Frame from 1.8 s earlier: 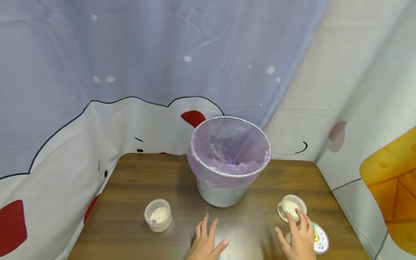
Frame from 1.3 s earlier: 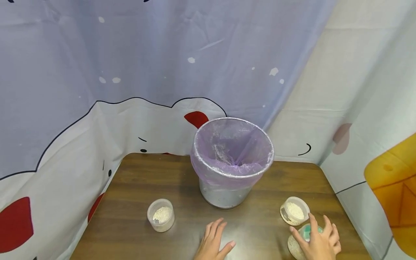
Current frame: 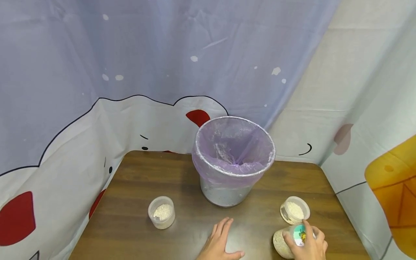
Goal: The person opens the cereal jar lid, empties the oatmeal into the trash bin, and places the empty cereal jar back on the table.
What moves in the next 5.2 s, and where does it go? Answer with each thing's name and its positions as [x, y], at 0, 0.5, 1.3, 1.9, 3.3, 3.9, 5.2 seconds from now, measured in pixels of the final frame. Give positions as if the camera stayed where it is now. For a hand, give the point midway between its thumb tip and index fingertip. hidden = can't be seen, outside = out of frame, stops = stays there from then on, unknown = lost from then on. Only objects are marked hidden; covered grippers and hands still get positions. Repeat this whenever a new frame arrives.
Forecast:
clear plastic oatmeal jar: [289, 240] [265, 239] [241, 236] [232, 235] [227, 234] [227, 234] [223, 240]
jar lid with green and white label: [304, 235] [279, 234] [257, 231] [248, 230] [242, 229] [243, 230] [240, 236]
left hand: [236, 232] [236, 234] [235, 232] [232, 232] [228, 232] [227, 232] [226, 238]
right hand: [290, 225] [266, 222] [244, 218] [235, 218] [230, 219] [233, 219] [226, 231]

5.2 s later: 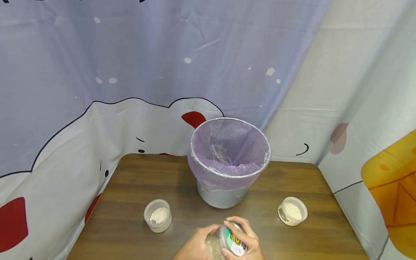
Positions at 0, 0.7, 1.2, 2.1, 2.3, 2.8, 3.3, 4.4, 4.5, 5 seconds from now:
left hand: [222, 240] [221, 240] [220, 237] [221, 236] [220, 236] [222, 238] [221, 240] [219, 240] [218, 239] [213, 237]
right hand: [222, 234] [223, 233] [228, 223] [226, 224] [226, 224] [223, 231] [219, 240] [220, 236] [222, 231] [228, 225]

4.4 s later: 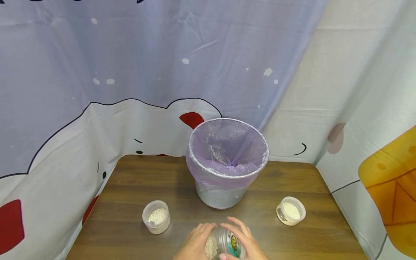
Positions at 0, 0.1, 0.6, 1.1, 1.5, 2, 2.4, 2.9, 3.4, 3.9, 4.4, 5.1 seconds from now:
right hand: [219, 237] [221, 231] [227, 225] [224, 228] [222, 233] [220, 237] [218, 242] [218, 245] [219, 244] [227, 231] [227, 229] [225, 232]

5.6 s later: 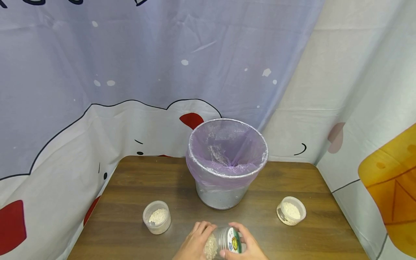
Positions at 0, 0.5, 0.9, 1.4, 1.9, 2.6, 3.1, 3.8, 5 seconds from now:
clear plastic oatmeal jar: [214, 244] [214, 244] [213, 243] [214, 242] [214, 241] [214, 241] [213, 239] [212, 238] [210, 234]
jar lid with green and white label: [233, 243] [233, 244] [235, 242] [240, 242] [245, 244] [249, 245] [252, 245] [256, 245] [262, 249]
left hand: [217, 241] [217, 241] [216, 241] [215, 240] [213, 240] [213, 238] [212, 236] [209, 235] [207, 231]
right hand: [224, 234] [223, 236] [224, 234] [229, 234] [233, 236] [237, 237] [242, 238] [246, 241] [251, 244]

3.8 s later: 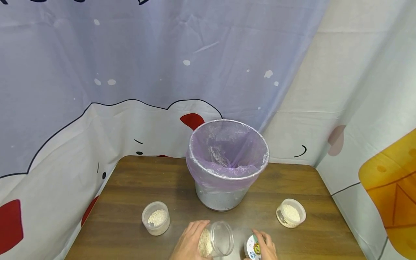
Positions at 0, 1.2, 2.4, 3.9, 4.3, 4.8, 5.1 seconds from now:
clear plastic oatmeal jar: [211, 240] [210, 236] [209, 232] [206, 227] [208, 225] stops
jar lid with green and white label: [255, 248] [261, 251] [264, 252] stops
left hand: [209, 237] [207, 233] [205, 229] [203, 224] [203, 223] [203, 221] [202, 220]
right hand: [245, 243] [250, 247] [251, 248] [249, 230] [249, 228] [250, 223] [250, 220]

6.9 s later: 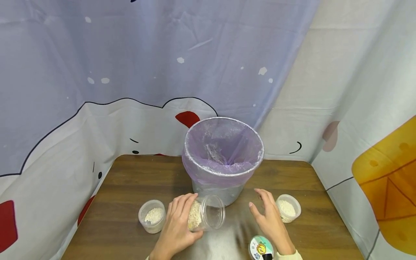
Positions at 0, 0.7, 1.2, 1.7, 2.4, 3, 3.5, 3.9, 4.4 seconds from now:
clear plastic oatmeal jar: [203, 214] [204, 212] [204, 211] [203, 208] [201, 203] [200, 199] [199, 196] [192, 190] [188, 182]
left hand: [198, 211] [199, 210] [198, 208] [198, 205] [195, 201] [194, 196] [193, 193] [187, 187] [183, 180]
right hand: [249, 195] [249, 190] [251, 185] [253, 179] [257, 168] [258, 159] [258, 150] [258, 146] [257, 143]

